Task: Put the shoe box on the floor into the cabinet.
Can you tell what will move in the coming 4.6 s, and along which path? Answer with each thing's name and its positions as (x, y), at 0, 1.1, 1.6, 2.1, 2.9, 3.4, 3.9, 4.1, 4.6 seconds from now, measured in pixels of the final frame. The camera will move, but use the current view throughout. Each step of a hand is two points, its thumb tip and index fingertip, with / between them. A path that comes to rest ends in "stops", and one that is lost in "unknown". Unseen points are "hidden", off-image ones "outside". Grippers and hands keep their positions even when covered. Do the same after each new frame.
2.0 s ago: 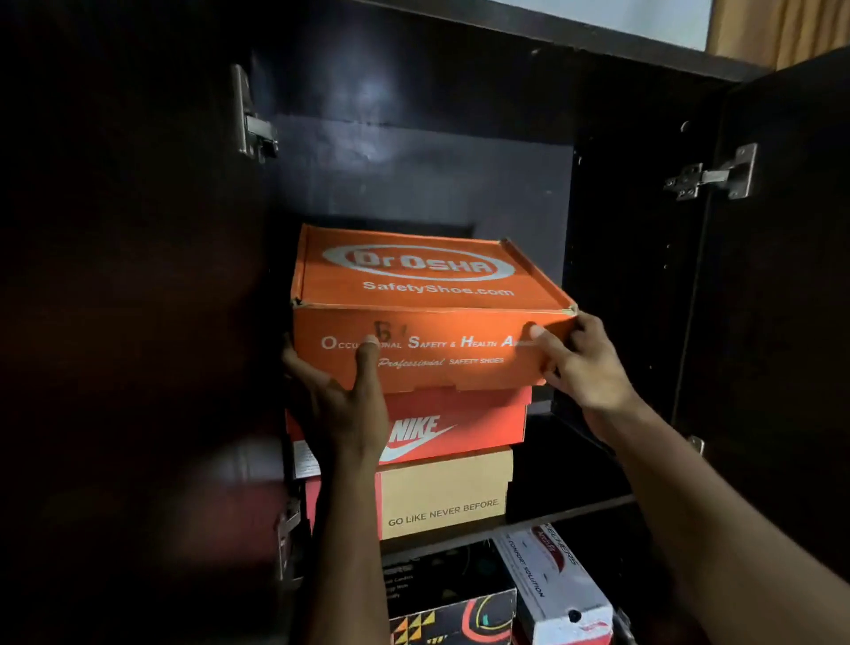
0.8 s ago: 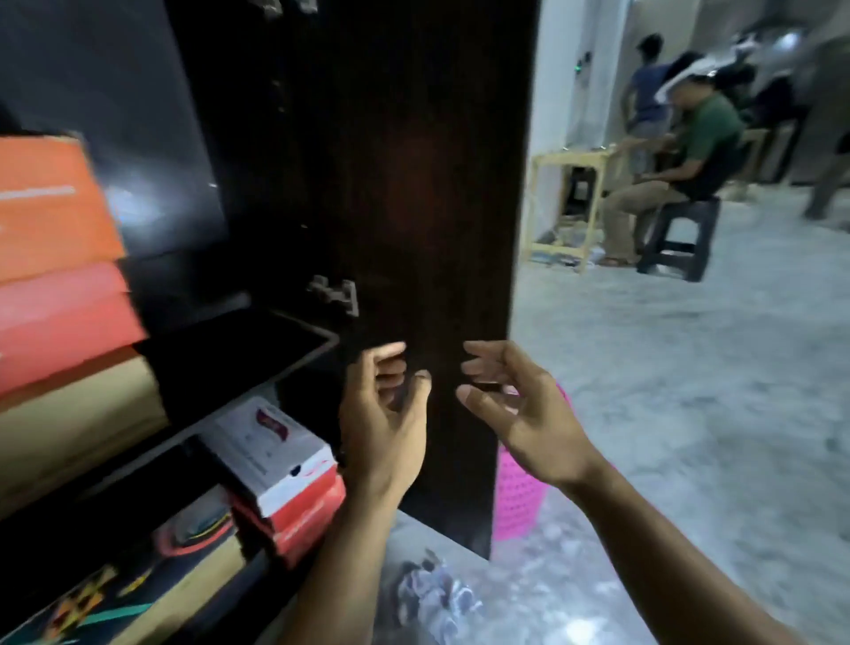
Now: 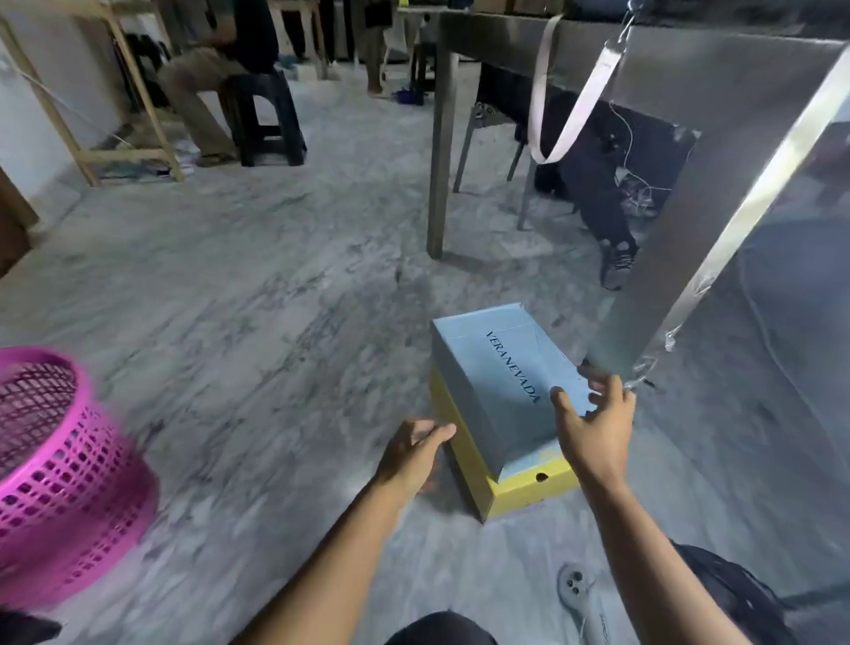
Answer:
light blue Veranevada shoe box: (507, 383) (357, 422) outside hidden hidden hidden hidden hidden hidden
left hand: (452, 424)/(443, 430) (249, 471)/(274, 440) outside unknown
right hand: (553, 392)/(572, 374) (407, 368)/(410, 361) outside unknown

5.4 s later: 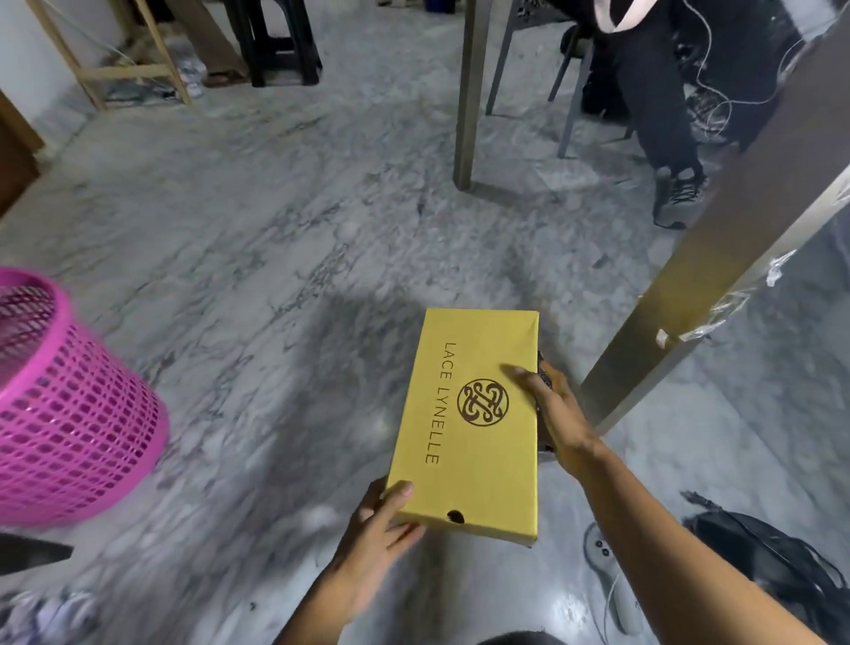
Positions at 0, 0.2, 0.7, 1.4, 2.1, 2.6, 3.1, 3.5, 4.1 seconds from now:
yellow Lace Lynelle shoe box: (471, 419) (415, 431) (43, 574) hidden hidden hidden hidden hidden hidden
left hand: (422, 494)/(413, 480) (354, 533)/(350, 481) outside unknown
right hand: (508, 370)/(523, 366) (434, 376)/(455, 343) outside unknown

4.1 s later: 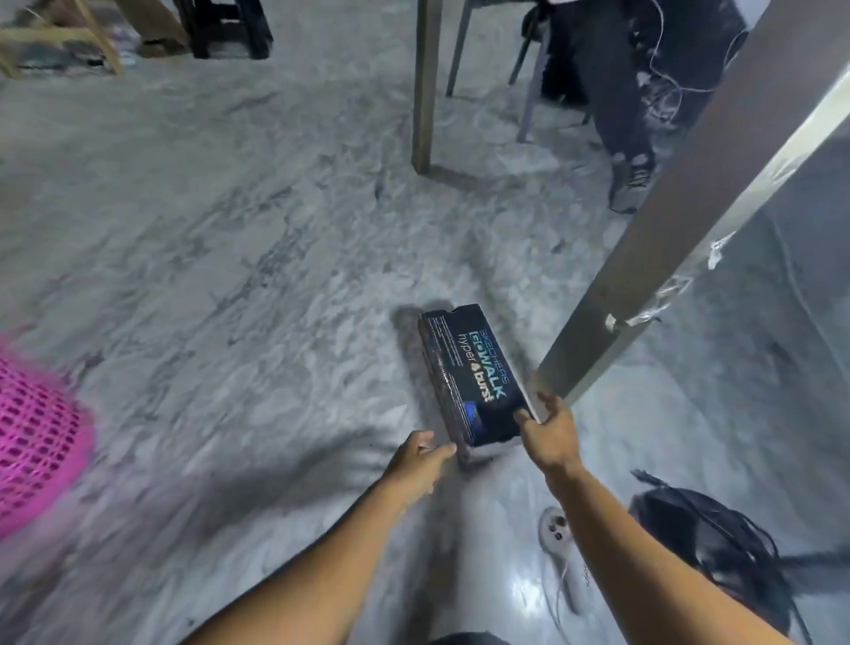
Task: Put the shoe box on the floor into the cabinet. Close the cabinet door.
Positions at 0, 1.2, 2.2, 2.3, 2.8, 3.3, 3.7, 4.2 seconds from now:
black Skechers shoe box: (475, 376) (259, 419) hidden hidden hidden hidden hidden hidden
left hand: (453, 444)/(436, 435) (114, 492)/(147, 447) unknown
right hand: (515, 415)/(531, 399) (255, 326)/(288, 303) unknown

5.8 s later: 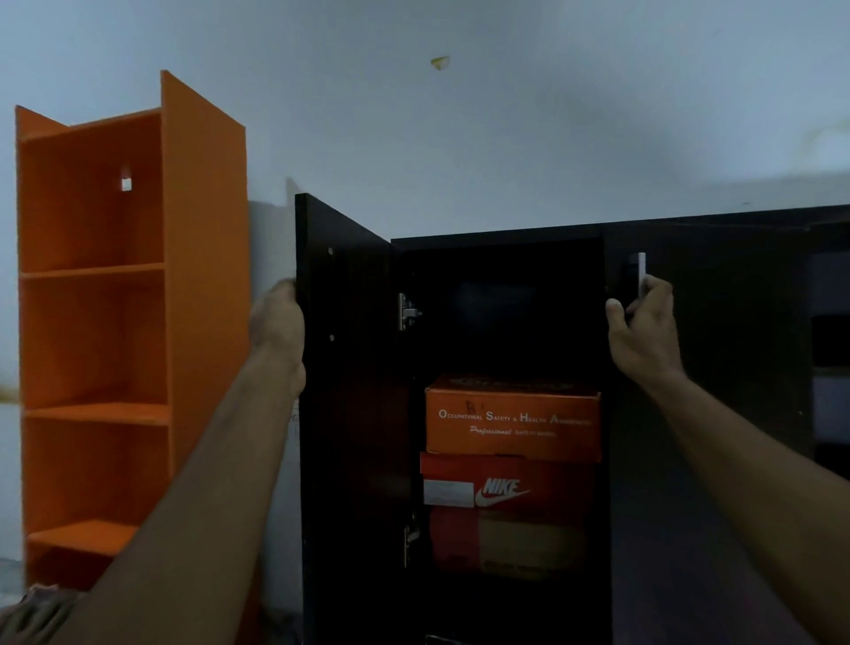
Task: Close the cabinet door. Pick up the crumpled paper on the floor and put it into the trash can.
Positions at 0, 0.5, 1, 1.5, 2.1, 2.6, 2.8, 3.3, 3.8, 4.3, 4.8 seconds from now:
right dark cabinet door: (711, 432) (704, 448) (694, 451) (697, 455) (703, 451) outside stops
left dark cabinet door: (348, 426) (489, 435) (491, 427) (479, 428) (471, 409) outside stops
left hand: (298, 281)/(321, 289) (493, 283)/(513, 292) (545, 291)/(554, 294) (555, 310)/(558, 301) (553, 313)/(555, 308) (557, 350)/(551, 338) (571, 428)/(568, 417) outside outside outside outside
right hand: (611, 301)/(635, 281) (647, 298)/(638, 296) (627, 306)/(620, 297) (617, 306)/(614, 300) (612, 310)/(606, 309) (614, 357)/(615, 346) (614, 434)/(614, 424) outside outside outside outside

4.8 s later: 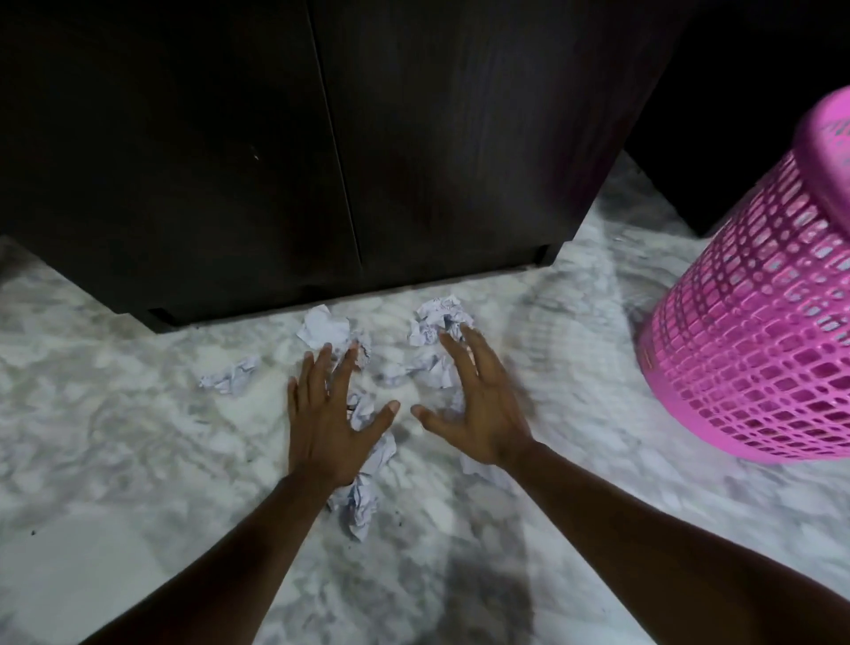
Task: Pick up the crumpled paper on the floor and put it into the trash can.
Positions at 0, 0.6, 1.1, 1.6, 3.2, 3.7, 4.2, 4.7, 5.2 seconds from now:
crumpled white paper: (398, 386) (398, 372) (361, 331) (375, 330) (435, 332) (669, 189) outside outside outside
pink plastic trash basket: (764, 306) (764, 306) (764, 306) (764, 306) (764, 306) (764, 306) (764, 306) (764, 306) outside
left hand: (391, 403)/(347, 346) (417, 507)/(366, 412) (354, 394)/(299, 312) (374, 395)/(339, 305) (469, 353)/(450, 322) (654, 263)/(628, 209) outside outside outside/(786, 195)
right hand: (415, 405)/(446, 331) (430, 472)/(455, 365) (396, 373)/(436, 286) (431, 426)/(451, 317) unknown

